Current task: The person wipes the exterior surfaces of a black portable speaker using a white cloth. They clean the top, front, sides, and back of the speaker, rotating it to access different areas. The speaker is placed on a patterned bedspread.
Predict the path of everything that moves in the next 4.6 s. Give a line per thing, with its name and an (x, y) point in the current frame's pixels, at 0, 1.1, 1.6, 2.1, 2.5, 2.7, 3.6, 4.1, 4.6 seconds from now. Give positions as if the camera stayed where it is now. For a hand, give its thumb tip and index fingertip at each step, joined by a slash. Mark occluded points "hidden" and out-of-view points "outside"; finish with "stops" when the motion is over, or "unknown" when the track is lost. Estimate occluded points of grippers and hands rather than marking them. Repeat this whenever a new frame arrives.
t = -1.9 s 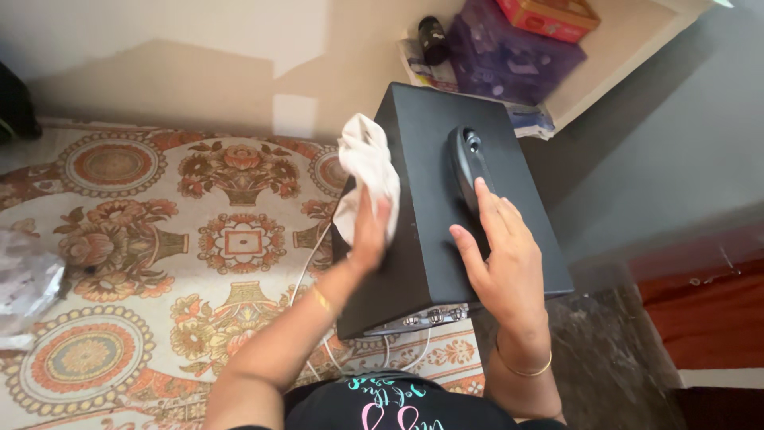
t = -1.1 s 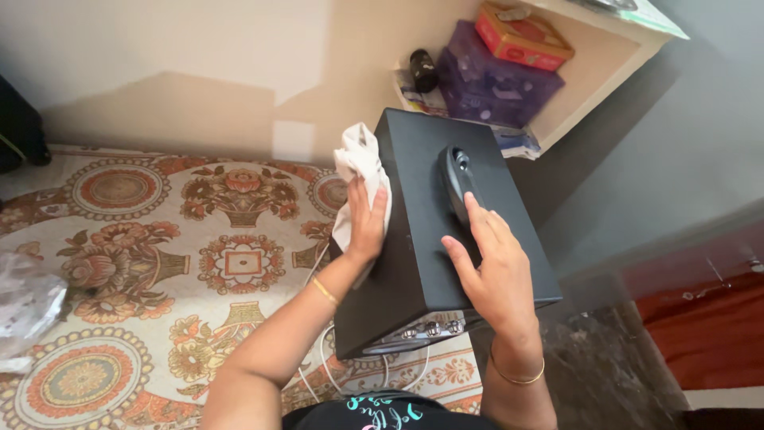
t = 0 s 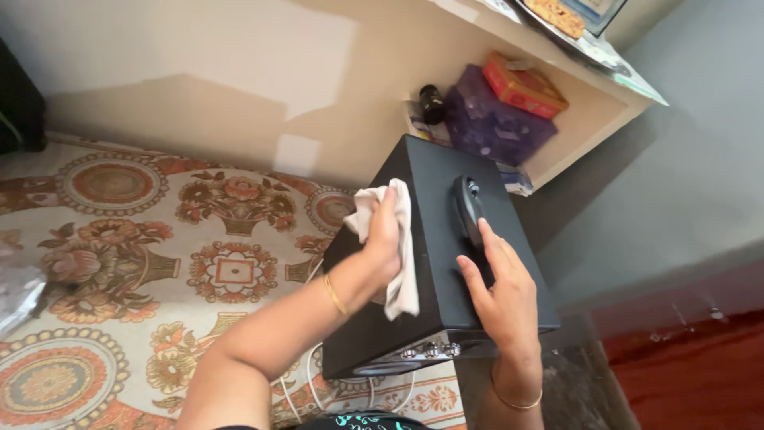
white cloth: (388, 239) (456, 154) (443, 308) (419, 150) (419, 156) (433, 207) (593, 241) (467, 187) (499, 299)
black portable speaker: (432, 263) (431, 267) (452, 255) (470, 276) (483, 284) (494, 291) (537, 313) (498, 292) (509, 303)
left hand: (390, 192)/(402, 192) (473, 203)/(476, 169) (466, 371)/(476, 320) (425, 175)/(422, 170) (425, 189)/(427, 181) (441, 255)/(438, 244) (549, 298)/(522, 245) (503, 299)/(482, 233) (524, 298)/(473, 225)
right hand: (462, 257)/(483, 220) (455, 257)/(471, 237) (467, 269)/(475, 230) (482, 260)/(486, 231) (489, 261)/(493, 231) (500, 261)/(500, 229) (594, 253)/(619, 215) (468, 177)/(458, 152) (506, 327)/(498, 282)

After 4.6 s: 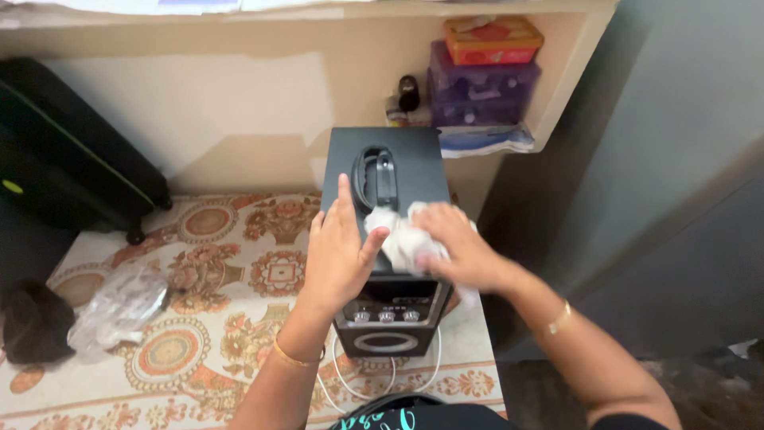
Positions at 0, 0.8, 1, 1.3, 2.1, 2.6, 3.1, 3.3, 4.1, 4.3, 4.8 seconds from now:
white cloth: (408, 241) (411, 166) (437, 242) (423, 308) (423, 297) (379, 358) (398, 338) (364, 344) (379, 358) (381, 366) (446, 342)
left hand: (391, 228)/(340, 174) (389, 220)/(374, 169) (393, 244)/(366, 214) (408, 282)/(370, 229) (392, 276)/(369, 223) (386, 261)/(365, 219) (376, 257)/(355, 229) (373, 258)/(355, 230) (361, 259)/(351, 229) (362, 258)/(353, 229) (363, 260)/(356, 232)
right hand: (416, 266)/(408, 227) (404, 168)/(411, 141) (444, 265)/(444, 221) (398, 307)/(408, 306) (380, 298)/(390, 290) (361, 369)/(363, 347) (371, 355)/(365, 333) (348, 360)/(343, 339) (355, 348)/(349, 331) (367, 365)/(361, 348) (430, 362)/(420, 356)

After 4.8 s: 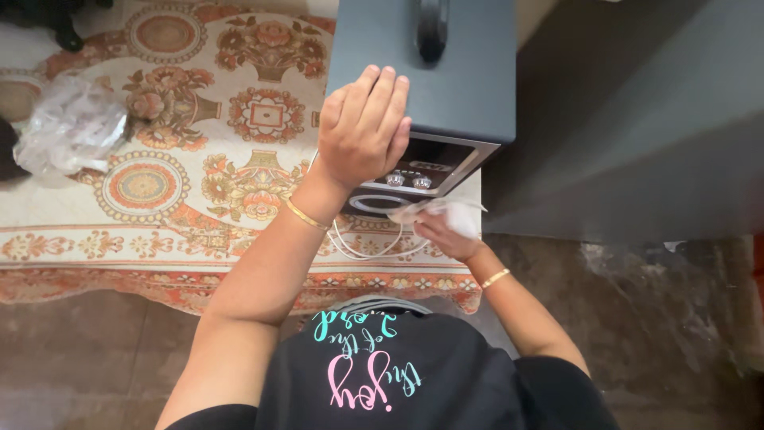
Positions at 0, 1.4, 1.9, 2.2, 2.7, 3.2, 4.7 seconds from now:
white cloth: (444, 215) (430, 200) (422, 194) (426, 216) (412, 194) (389, 185) (376, 168)
left hand: (404, 117)/(402, 77) (415, 123)/(412, 86) (413, 127)/(413, 85) (401, 249)/(397, 235) (412, 285)/(412, 295) (415, 293)/(413, 307) (360, 283)/(358, 291)
right hand: (424, 231)/(417, 226) (414, 210)/(436, 191) (416, 206)/(413, 198) (416, 221)/(413, 207) (402, 212)/(392, 202) (378, 200)/(355, 192) (374, 191)/(356, 183)

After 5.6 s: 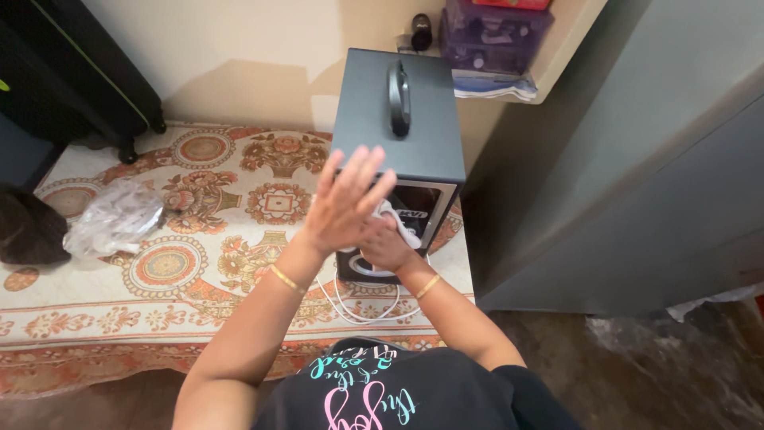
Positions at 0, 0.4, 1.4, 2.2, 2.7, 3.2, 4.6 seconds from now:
white cloth: (396, 225) (412, 205) (378, 236) (411, 205) (385, 241) (343, 248) (422, 247)
left hand: (394, 217)/(391, 172) (358, 181)/(376, 158) (352, 175)/(374, 154) (354, 178)/(372, 155) (354, 177)/(370, 155) (357, 175)/(367, 159) (370, 189)/(367, 155)
right hand: (363, 241)/(349, 225) (396, 226)/(406, 212) (374, 252)/(367, 238) (395, 224)/(422, 207) (382, 259)/(386, 239) (340, 261)/(326, 252) (414, 241)/(435, 228)

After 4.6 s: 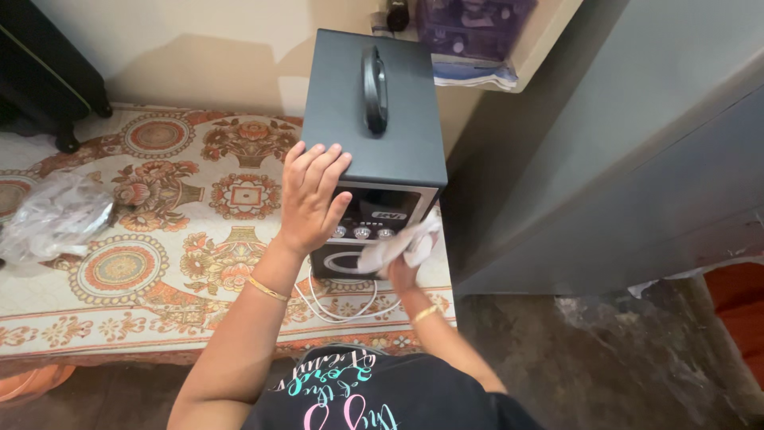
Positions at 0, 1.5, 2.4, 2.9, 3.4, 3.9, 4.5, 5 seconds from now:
white cloth: (403, 245) (346, 285) (401, 226) (411, 181) (419, 193) (419, 107) (414, 186) (416, 95)
left hand: (350, 192)/(346, 154) (354, 197)/(348, 159) (358, 198)/(351, 159) (346, 220)/(324, 150) (351, 194)/(332, 139) (387, 191)/(369, 151) (388, 188)/(365, 149) (385, 186)/(372, 155)
right hand: (395, 238)/(417, 225) (350, 248)/(337, 246) (449, 220)/(426, 205) (355, 170)/(390, 147) (394, 179)/(394, 152) (411, 65)/(421, 52) (403, 160)/(407, 139) (399, 47)/(405, 30)

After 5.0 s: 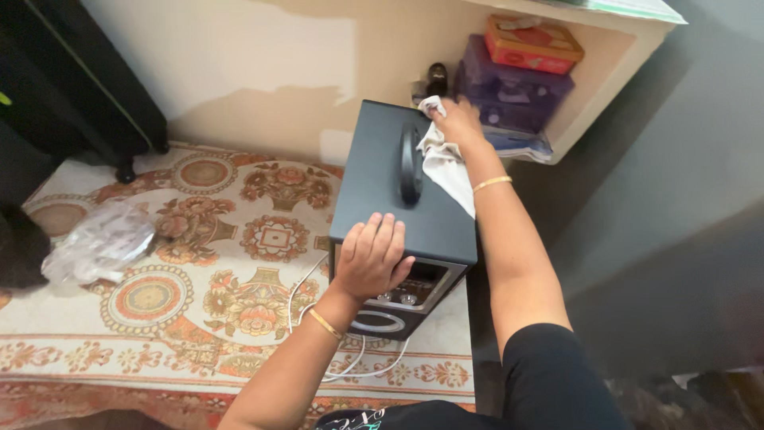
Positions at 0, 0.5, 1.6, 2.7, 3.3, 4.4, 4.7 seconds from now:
white cloth: (444, 155) (448, 236) (441, 172) (448, 168) (427, 288) (350, 240) (360, 185)
black portable speaker: (402, 221) (392, 220) (397, 219) (408, 205) (422, 210) (414, 180) (384, 197)
left hand: (411, 253)/(400, 222) (408, 249)/(396, 219) (405, 250)/(396, 222) (420, 276)/(406, 241) (423, 271)/(409, 238) (350, 240)/(331, 211) (359, 200)/(362, 160)
right hand: (429, 112)/(436, 96) (435, 212)/(442, 184) (417, 152)/(436, 126) (451, 159)/(442, 156) (412, 285)/(410, 275) (448, 220)/(413, 199) (386, 194)/(395, 165)

